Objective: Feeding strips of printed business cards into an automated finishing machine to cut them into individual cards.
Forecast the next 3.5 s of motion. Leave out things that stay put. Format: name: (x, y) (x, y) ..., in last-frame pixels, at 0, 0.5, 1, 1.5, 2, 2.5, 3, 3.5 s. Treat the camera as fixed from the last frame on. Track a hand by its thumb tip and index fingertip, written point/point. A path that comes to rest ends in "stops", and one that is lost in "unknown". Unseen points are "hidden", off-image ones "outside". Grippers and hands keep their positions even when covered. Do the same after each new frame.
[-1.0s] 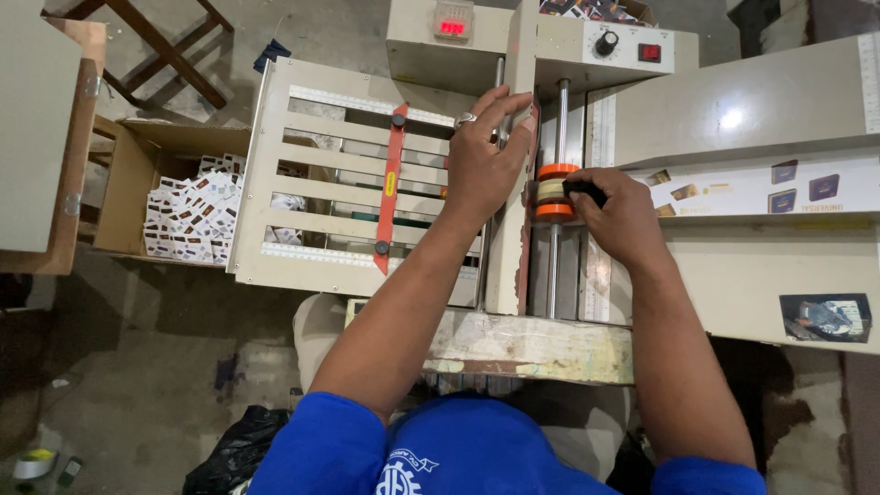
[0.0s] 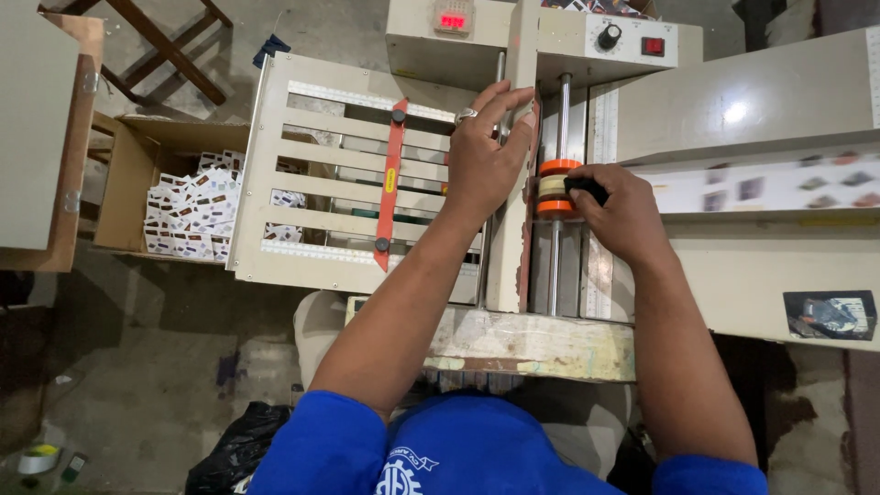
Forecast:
thin black hand tool: (586, 187) (587, 187) (587, 188) (588, 185) (592, 181) (585, 192) (611, 184) outside
left hand: (528, 126)/(532, 97) (529, 124)/(534, 97) (529, 126)/(534, 97) (528, 127)/(534, 98) (528, 122)/(535, 90) (533, 127)/(538, 99) (544, 121)/(555, 94) (540, 119)/(548, 93)
right hand: (578, 198)/(574, 177) (580, 199)/(575, 179) (579, 198)/(574, 178) (581, 194)/(576, 174) (580, 193)/(578, 170) (579, 200)/(575, 179) (604, 194)/(594, 160) outside

